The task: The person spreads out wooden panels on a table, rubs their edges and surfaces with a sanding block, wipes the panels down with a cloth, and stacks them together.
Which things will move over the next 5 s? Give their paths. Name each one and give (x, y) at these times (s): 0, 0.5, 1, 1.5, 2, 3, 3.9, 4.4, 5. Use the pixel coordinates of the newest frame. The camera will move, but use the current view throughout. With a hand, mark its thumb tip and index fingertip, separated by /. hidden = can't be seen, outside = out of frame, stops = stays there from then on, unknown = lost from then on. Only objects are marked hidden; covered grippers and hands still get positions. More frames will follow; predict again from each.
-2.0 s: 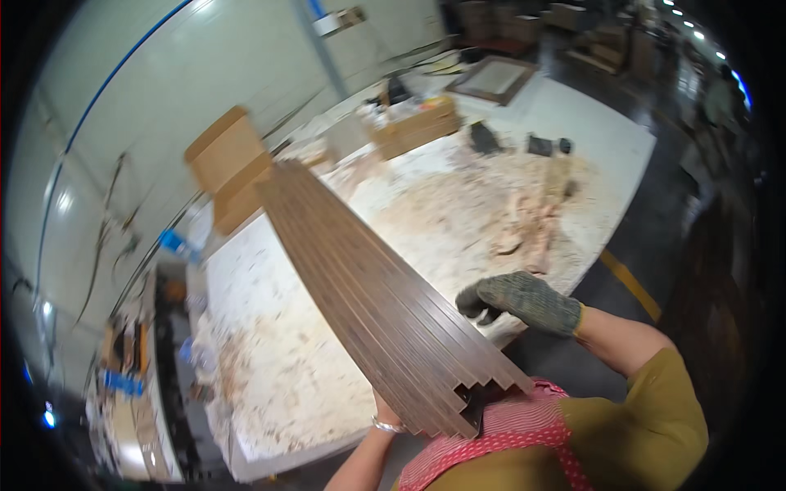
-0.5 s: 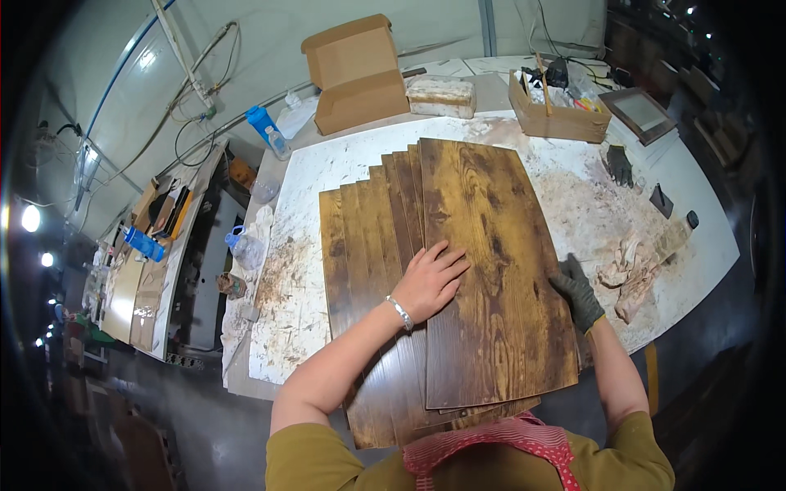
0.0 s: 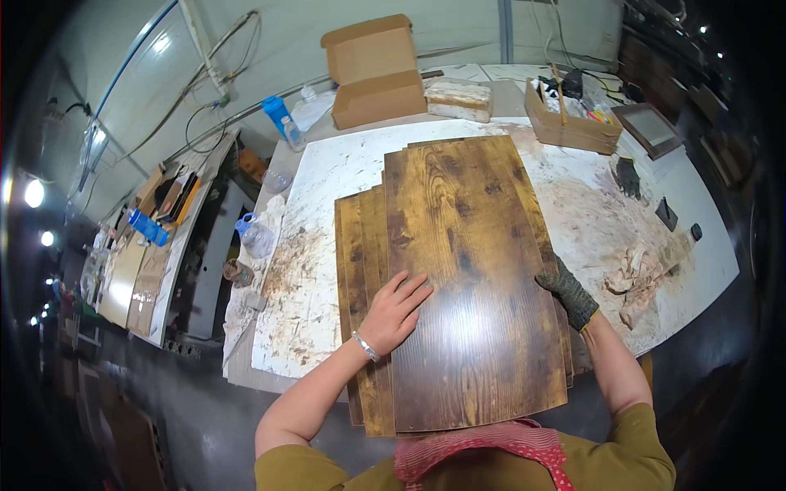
stack of brown wood-grain panels: (461, 270) (418, 278) (384, 279) (382, 281) (380, 286) (384, 292) (393, 305) stops
left hand: (415, 314)/(428, 287) (309, 256)/(327, 265) (305, 251)/(322, 253) (310, 274)/(328, 277) (306, 234)/(321, 238) (303, 251)/(323, 254) (290, 360)/(313, 347) (284, 388)/(298, 370) (354, 425)/(327, 396)
right hand: (538, 277)/(537, 249) (477, 230)/(486, 223) (437, 251)/(431, 229) (453, 271)/(451, 257) (415, 202)/(431, 193) (458, 297)/(454, 277) (462, 354)/(460, 330) (467, 404)/(477, 357) (465, 417)/(481, 364)

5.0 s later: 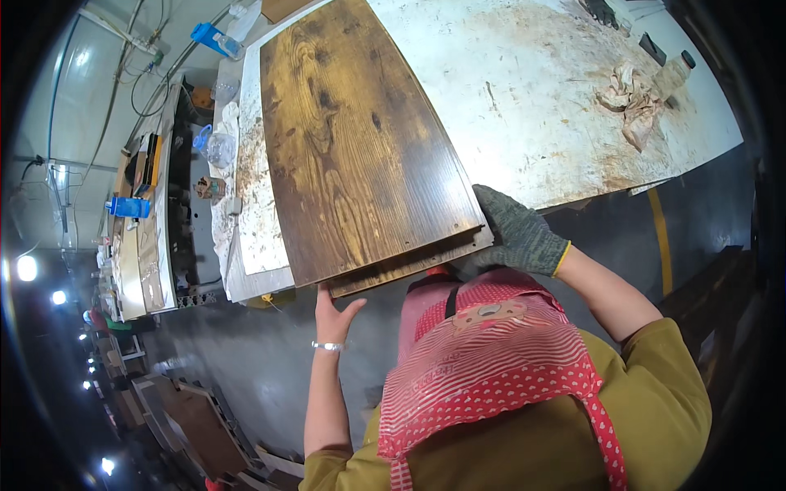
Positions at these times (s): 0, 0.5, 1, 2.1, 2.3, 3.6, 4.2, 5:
stack of brown wood-grain panels: (362, 141) (364, 151) (366, 141) (363, 137) (362, 134) (369, 130) (380, 140) (386, 142)
left hand: (361, 300)/(325, 275) (367, 285)/(340, 264) (368, 283)/(341, 265) (332, 252)/(310, 228) (333, 241)/(315, 222) (359, 253)/(328, 230) (359, 256)/(343, 235) (397, 285)/(356, 255)
right hand: (475, 256)/(478, 187) (480, 243)/(481, 192) (484, 243)/(484, 196) (464, 210)/(476, 157) (460, 192)/(471, 155) (473, 208)/(487, 173) (488, 212)/(499, 176) (495, 249)/(508, 206)

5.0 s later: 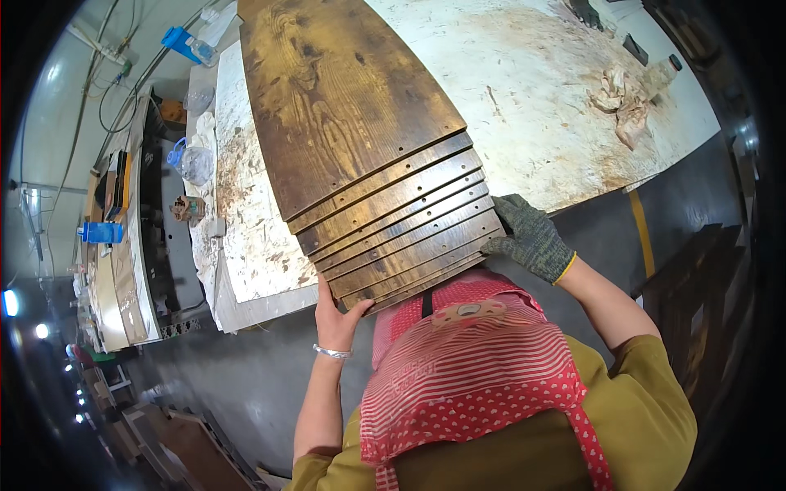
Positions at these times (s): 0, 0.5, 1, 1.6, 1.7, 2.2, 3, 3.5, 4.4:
stack of brown wood-grain panels: (356, 129) (358, 128) (355, 131) (359, 143) (366, 139) (373, 140) (159, 206) stops
small sanding block: (215, 227) (215, 227) (215, 227) (215, 227) (215, 227) (215, 227) (215, 227) (233, 244) (238, 233)
left hand: (370, 302)/(320, 269) (363, 289)/(325, 268) (310, 252)/(289, 230) (336, 243)/(311, 222) (330, 243)/(308, 224) (324, 250)/(305, 231) (251, 286)/(253, 282) (196, 220)/(192, 220) (201, 217)/(201, 213)
right hand: (486, 248)/(495, 200) (483, 240)/(495, 204) (476, 173)/(485, 135) (464, 171)/(478, 139) (459, 168)/(477, 138) (514, 195)/(512, 178) (492, 117)/(488, 96) (246, 249)/(242, 233) (246, 234)/(251, 219)

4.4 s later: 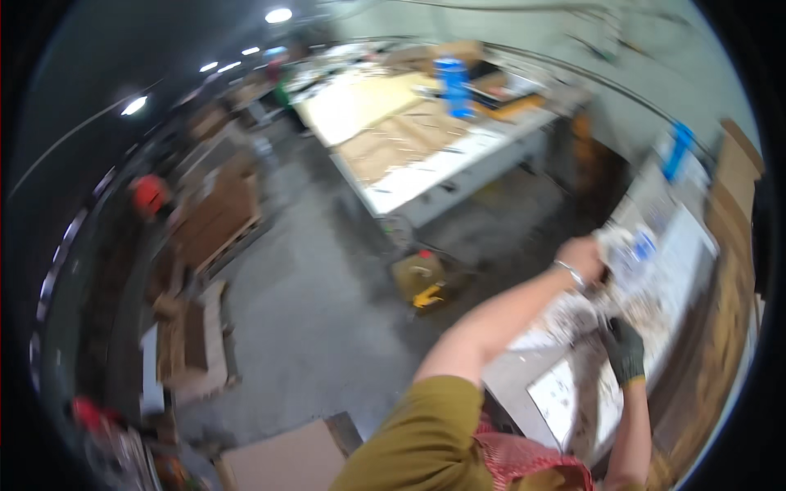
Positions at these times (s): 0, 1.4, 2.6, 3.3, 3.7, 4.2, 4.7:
small sanding block: (603, 323) (601, 277) (594, 280) (616, 266) (587, 271) (629, 439) hidden
left hand: (598, 261)/(599, 257) (553, 255)/(552, 257) (557, 265)/(554, 269) (581, 248)/(579, 246) (579, 246)/(578, 243) (630, 293)/(628, 290) (684, 382)/(696, 367)
right hand: (604, 331)/(610, 326) (610, 285)/(595, 276) (604, 288)/(587, 278) (617, 270)/(609, 270) (588, 285)/(582, 288) (624, 451)/(614, 427) unknown

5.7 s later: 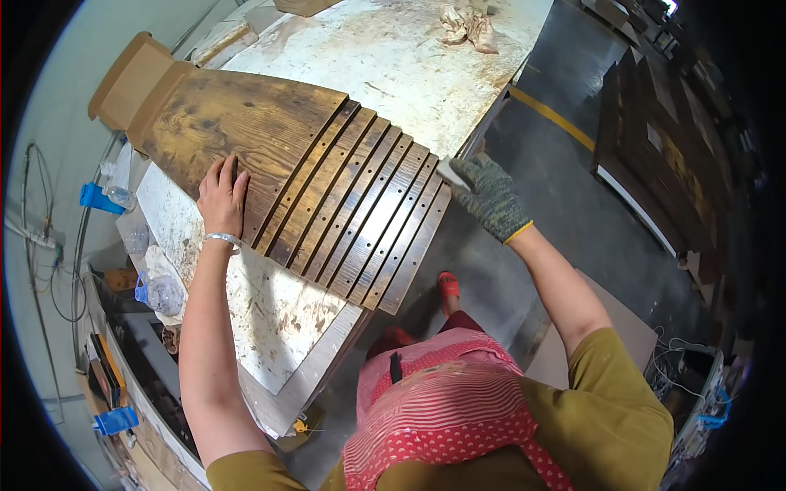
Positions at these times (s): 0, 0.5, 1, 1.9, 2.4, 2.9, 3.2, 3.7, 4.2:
small sanding block: (453, 174) (442, 175) (366, 326) (411, 168) (332, 312) (399, 139) (325, 292) (332, 209) (374, 102)
right hand: (458, 186)/(458, 163) (446, 188)/(440, 161) (381, 334)/(369, 321) (420, 186)/(411, 155) (354, 317)/(334, 307) (405, 152)/(409, 131) (345, 306)/(322, 281) (345, 227)/(332, 204) (381, 113)/(385, 94)

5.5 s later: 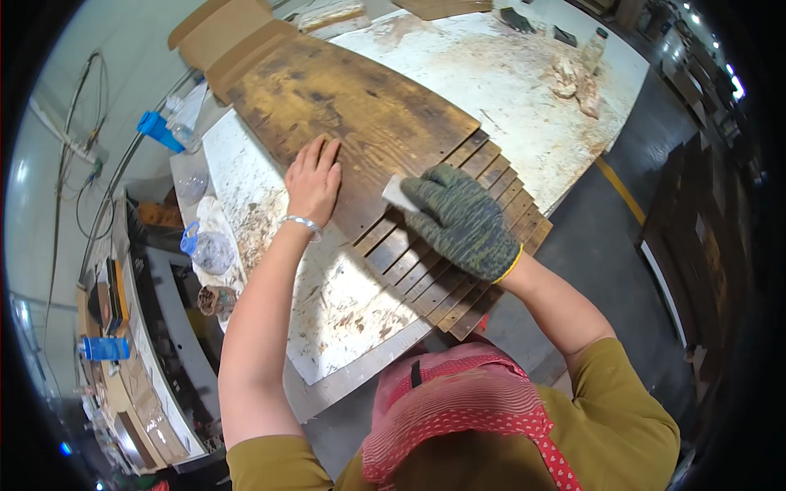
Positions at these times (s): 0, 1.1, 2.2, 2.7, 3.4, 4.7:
small sanding block: (400, 194) (452, 172) (498, 130) (407, 269) (466, 208) (398, 321)
left hand: (336, 167)/(334, 144) (334, 171)/(331, 146) (336, 170)/(333, 145) (333, 168)/(327, 143) (321, 175)/(320, 150) (339, 160)/(336, 136)
right hand: (415, 221)/(410, 187) (462, 185)/(465, 163) (520, 136)/(504, 126) (435, 283)/(414, 261) (483, 217)/(480, 210) (407, 333)/(413, 315)

